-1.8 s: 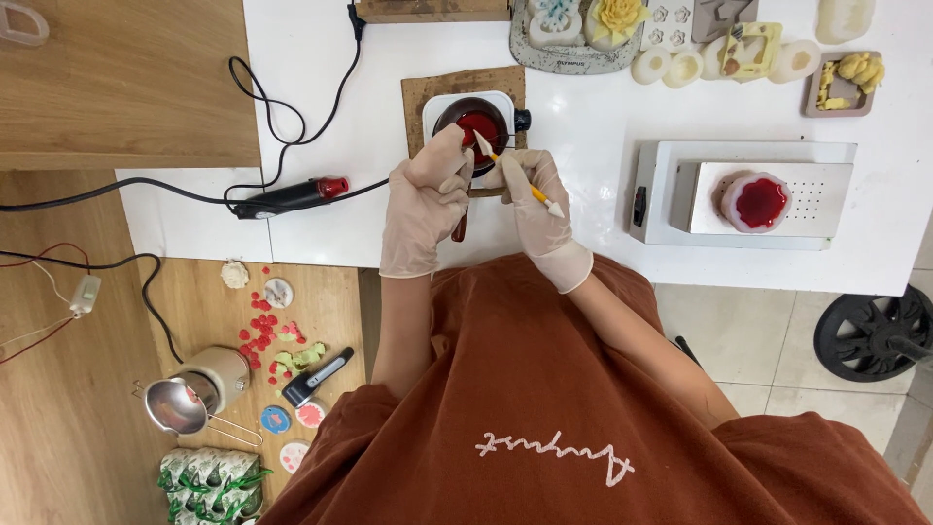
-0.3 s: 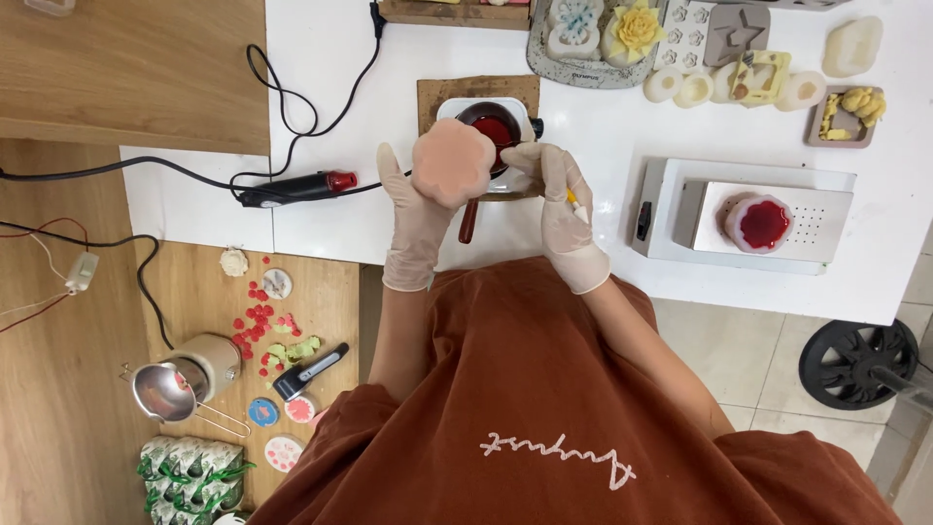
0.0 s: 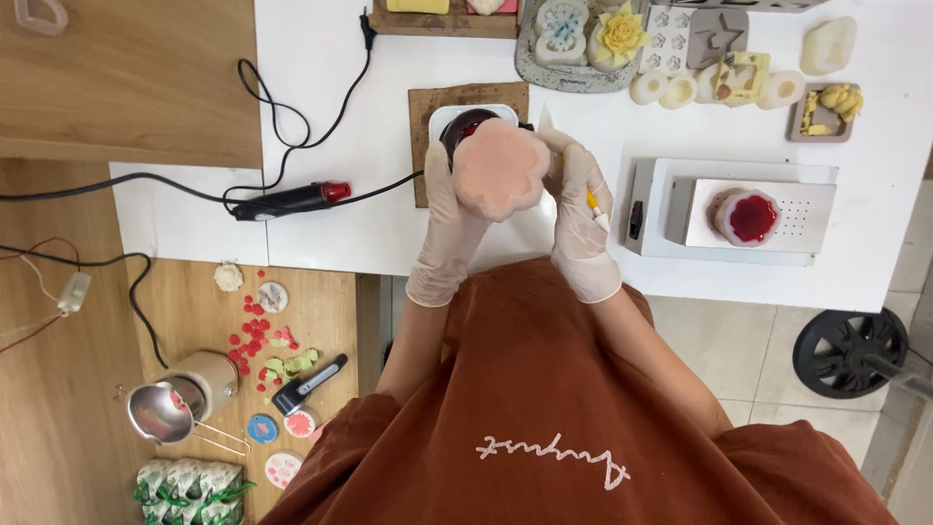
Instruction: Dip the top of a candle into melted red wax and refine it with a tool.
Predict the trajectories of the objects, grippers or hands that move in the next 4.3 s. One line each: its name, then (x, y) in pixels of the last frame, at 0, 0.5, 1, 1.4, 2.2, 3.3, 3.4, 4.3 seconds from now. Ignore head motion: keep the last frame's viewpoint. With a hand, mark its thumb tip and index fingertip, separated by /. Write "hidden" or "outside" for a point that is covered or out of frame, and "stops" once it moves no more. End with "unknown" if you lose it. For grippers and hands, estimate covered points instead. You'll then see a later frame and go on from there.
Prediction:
pink flower-shaped candle in mold: (500, 169) (795, 240) outside (893, 425) outside outside outside outside
yellow sculpting tool with white tips: (590, 198) (691, 286) (773, 357) (829, 405) hidden (865, 484) (899, 489) (854, 449)
left hand: (432, 149)/(502, 138) (684, 206)/(720, 218) (788, 372)/(817, 367) (914, 355)/(888, 342) outside outside/(898, 422) outside/(904, 442) (859, 369)/(838, 350)
right hand: (581, 157)/(545, 136) (801, 254)/(757, 208) (901, 411)/(868, 342) (850, 390)/(828, 369) (895, 477)/(892, 422) (920, 479)/(873, 443) outside/(919, 451) (845, 408)/(862, 439)

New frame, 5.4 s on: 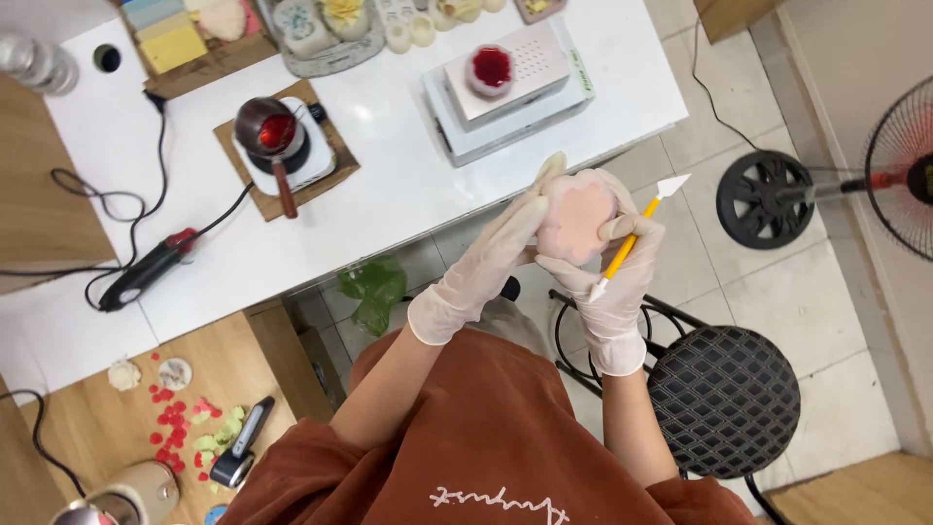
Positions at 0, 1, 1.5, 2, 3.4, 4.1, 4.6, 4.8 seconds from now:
pink flower-shaped candle in mold: (577, 217) (311, 285) (238, 294) (272, 379) stops
yellow sculpting tool with white tips: (633, 238) (214, 306) (167, 306) (222, 297) (388, 117) (376, 98) (314, 138) (277, 166)
small wax pot with wooden handle: (268, 130) (268, 130) (268, 130) (268, 130) (268, 130) (327, 149) (339, 162) (339, 162)
left hand: (538, 200)/(555, 161) (148, 369)/(149, 378) (132, 407)/(152, 411) (105, 342)/(121, 342) (220, 145)/(223, 154) (259, 185)/(285, 184) (220, 169)/(215, 162) (224, 160)/(262, 159)
right hand: (534, 261)/(610, 228) (177, 364)/(177, 322) (155, 344)/(133, 308) (192, 323)/(187, 305) (350, 95)/(339, 91) (343, 67)/(338, 82) (300, 117)/(295, 130) (275, 139)/(254, 159)

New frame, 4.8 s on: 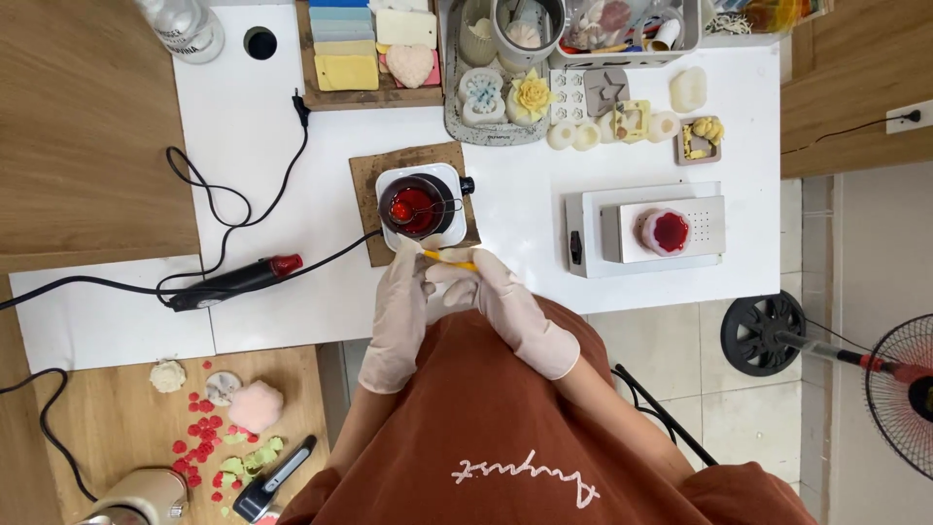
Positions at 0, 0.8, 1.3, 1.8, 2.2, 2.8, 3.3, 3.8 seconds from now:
yellow sculpting tool with white tips: (449, 260) (304, 413) (452, 213) (542, 212) (520, 191) stops
left hand: (407, 247)/(434, 249) (241, 496)/(250, 478) (266, 374)/(262, 376) (503, 239)/(484, 214) (833, 479)/(701, 344) (903, 451)/(910, 322) (677, 387)/(688, 310) (693, 352)/(666, 289)
right hand: (484, 253)/(445, 258) (305, 443)/(290, 437) (445, 265)/(430, 245) (537, 236)/(532, 220) (505, 211)/(508, 208) (517, 229)/(525, 221) (625, 340)/(615, 335) (846, 243)/(830, 250)

